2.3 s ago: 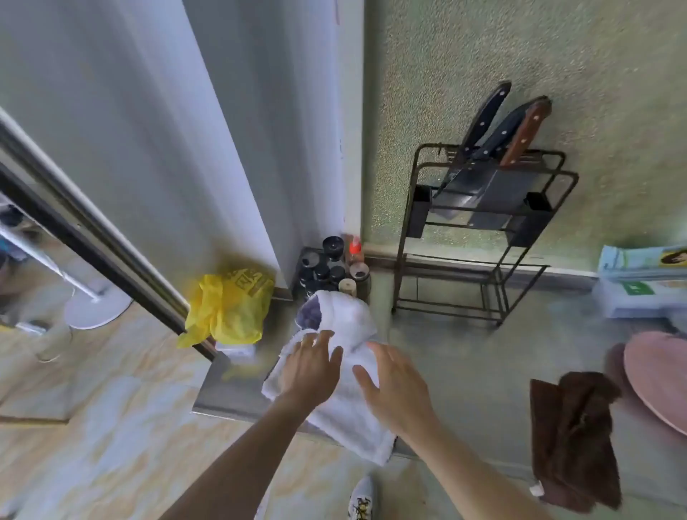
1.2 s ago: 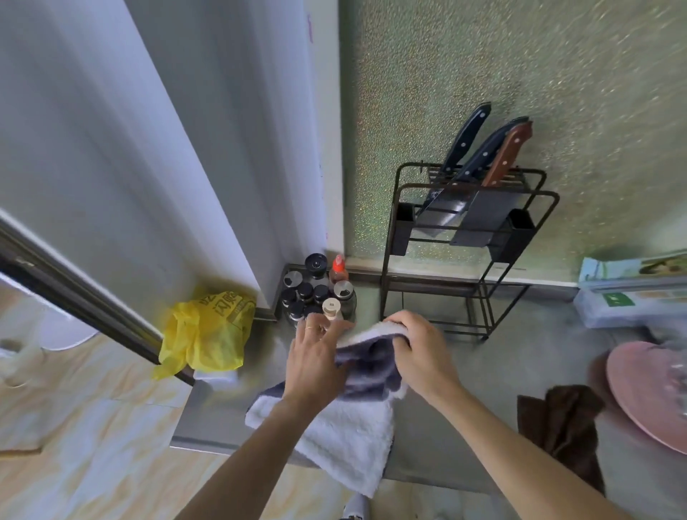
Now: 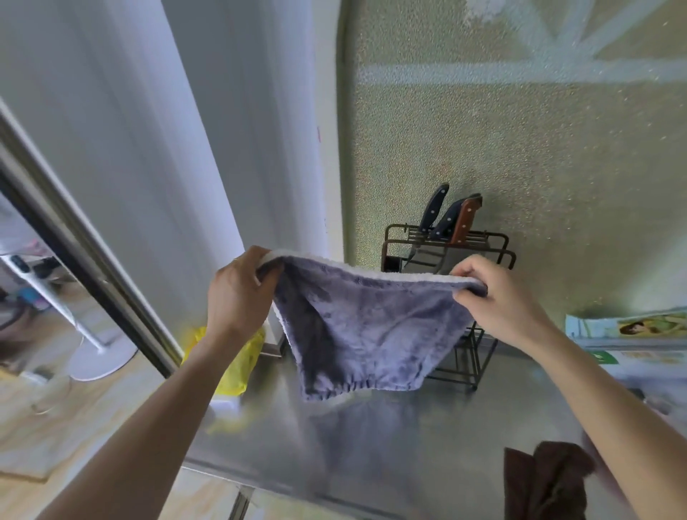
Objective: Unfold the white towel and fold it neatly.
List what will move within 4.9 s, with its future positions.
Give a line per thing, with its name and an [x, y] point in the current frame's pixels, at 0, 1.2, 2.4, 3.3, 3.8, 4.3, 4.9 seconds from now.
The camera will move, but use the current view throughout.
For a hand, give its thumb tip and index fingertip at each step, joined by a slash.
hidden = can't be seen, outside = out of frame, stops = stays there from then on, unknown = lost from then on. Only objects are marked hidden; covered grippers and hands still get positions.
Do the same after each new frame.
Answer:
white towel with grey backing: [367, 327] [429, 326] [425, 384] [390, 433] [389, 420] stops
left hand: [276, 265]/[275, 263] [336, 343]/[340, 336] [292, 357]/[302, 346] [293, 414]/[296, 411] [319, 386]/[316, 383] [317, 374]/[306, 378] [369, 416]/[371, 389]
right hand: [457, 290]/[452, 281] [562, 270]/[540, 251] [568, 418]/[576, 410] [497, 447]/[502, 445] [471, 403]/[476, 406] [474, 406]/[480, 407] [481, 453]/[502, 473]

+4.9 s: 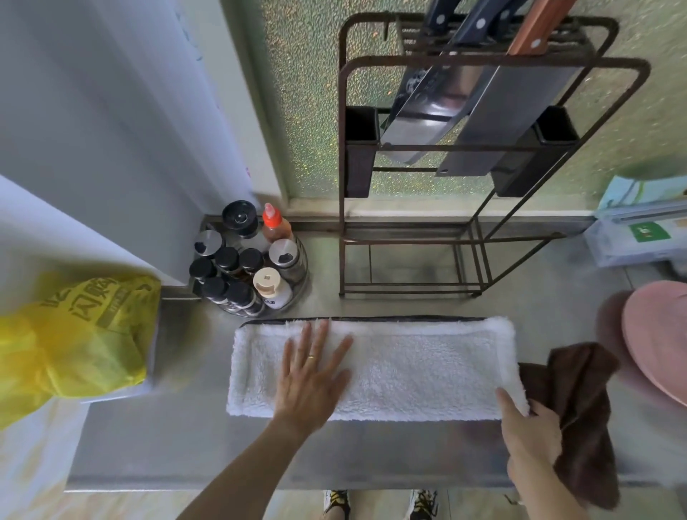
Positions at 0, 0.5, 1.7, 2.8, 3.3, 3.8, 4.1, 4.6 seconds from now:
white towel with grey backing: [376, 369] [336, 373] [294, 371] [287, 369] [244, 369] [241, 377] [247, 375] [254, 375]
left hand: [347, 370]/[345, 333] [295, 357]/[299, 343] [221, 362]/[222, 368] [286, 387]/[282, 351] [195, 371]/[214, 361] [228, 366]/[223, 332] stops
right hand: [499, 389]/[520, 401] [388, 359]/[404, 349] [306, 426]/[312, 429] [323, 361]/[343, 340] [210, 392]/[232, 350] [251, 363]/[258, 324] [253, 367]/[263, 326] [251, 383]/[264, 372]

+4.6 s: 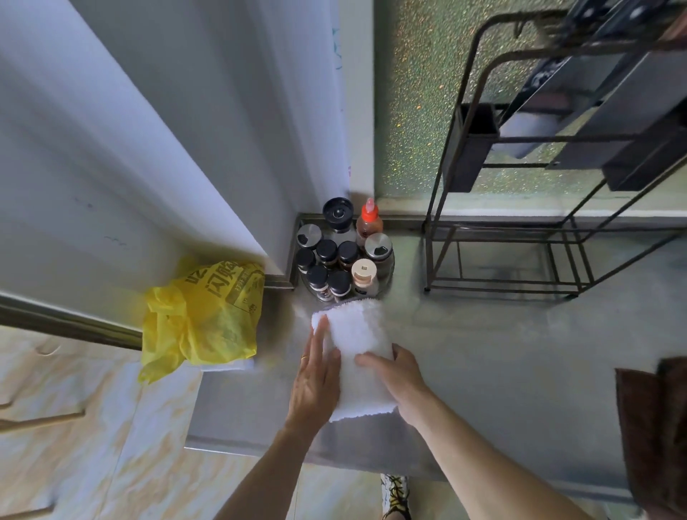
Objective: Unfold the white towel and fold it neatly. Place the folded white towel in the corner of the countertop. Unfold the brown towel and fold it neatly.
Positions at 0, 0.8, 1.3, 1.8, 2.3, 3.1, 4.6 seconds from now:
white towel with grey backing: [355, 357] outside outside [670, 241] [640, 250] [644, 256] [644, 256]
brown towel: [655, 437] [655, 437] [655, 437] [655, 437] [655, 437] [652, 443] outside
left hand: [336, 348]/[325, 317] outside outside [654, 231]/[629, 198] [622, 264]/[642, 224] [660, 385]/[654, 369] [527, 324]/[539, 322]
right hand: [354, 363]/[362, 356] outside outside [665, 248]/[649, 262] [664, 250]/[661, 228] outside outside

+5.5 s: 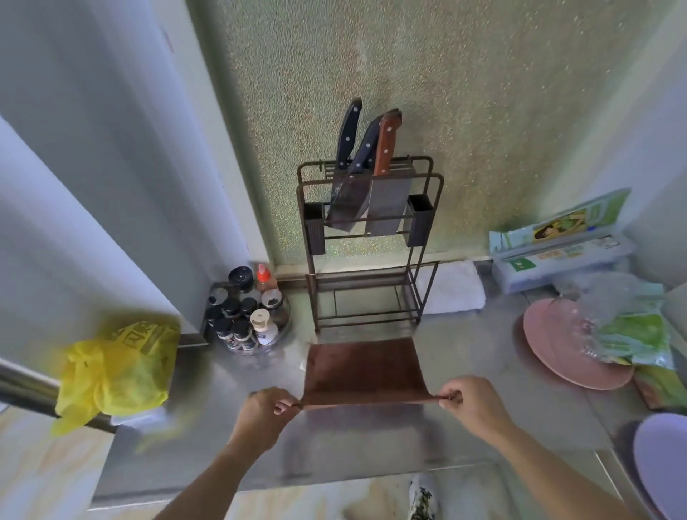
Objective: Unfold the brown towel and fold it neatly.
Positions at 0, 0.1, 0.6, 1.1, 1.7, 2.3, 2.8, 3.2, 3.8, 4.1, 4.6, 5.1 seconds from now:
brown towel: [363, 375] [366, 390] [364, 366] [367, 363] [376, 365] [387, 404] [379, 385] [378, 380] [376, 375] [373, 377] [372, 380] [371, 365]
left hand: [296, 413]/[300, 411] [298, 434]/[301, 434] [300, 364]/[302, 363] [306, 350]/[301, 347] [410, 414]/[410, 403] [361, 452]/[367, 445] [353, 413]/[356, 416] [362, 377]/[347, 370] [346, 365]/[342, 352] [364, 388]/[365, 361] [362, 431]/[358, 407] [353, 383]/[349, 378]
right hand: [444, 408]/[442, 406] [443, 427]/[442, 424] [413, 353]/[414, 352] [406, 346]/[407, 334] [424, 360]/[428, 353] [432, 469]/[416, 455] [403, 388]/[403, 392] [387, 367]/[392, 352] [394, 355]/[399, 352] [380, 390]/[379, 363] [391, 431]/[384, 376] [391, 391]/[387, 376]

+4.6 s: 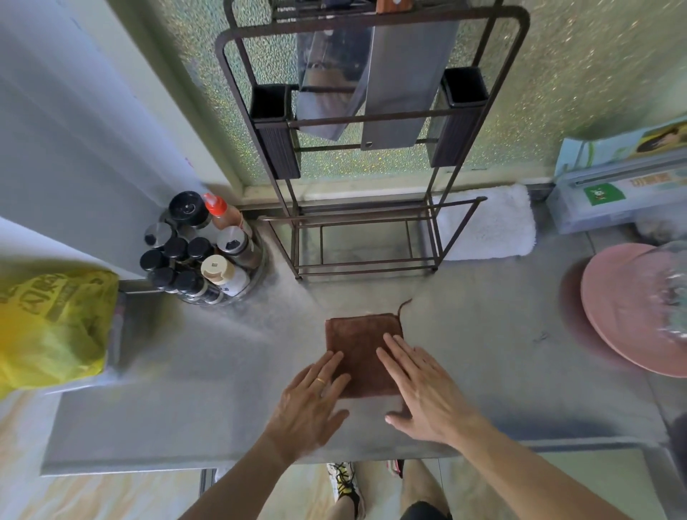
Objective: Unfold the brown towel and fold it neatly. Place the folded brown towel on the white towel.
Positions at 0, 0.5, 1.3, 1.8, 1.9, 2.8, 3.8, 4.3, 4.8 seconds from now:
brown towel: [364, 355] [364, 339] [361, 331] [363, 330] [363, 330] [396, 335] [499, 209] [492, 210] [486, 213]
left hand: [348, 414]/[345, 381] [338, 360]/[335, 350] [341, 341]/[349, 317] [355, 345]/[352, 310] [358, 344]/[351, 310] [372, 338]/[368, 341] [475, 227]/[475, 209] [482, 225]/[484, 189] [480, 222]/[481, 194]
right hand: [384, 419]/[381, 348] [388, 368]/[386, 347] [381, 332]/[375, 307] [371, 345]/[376, 309] [368, 344]/[375, 308] [421, 346]/[425, 343] [523, 220]/[523, 207] [506, 217]/[499, 193] [501, 219]/[495, 197]

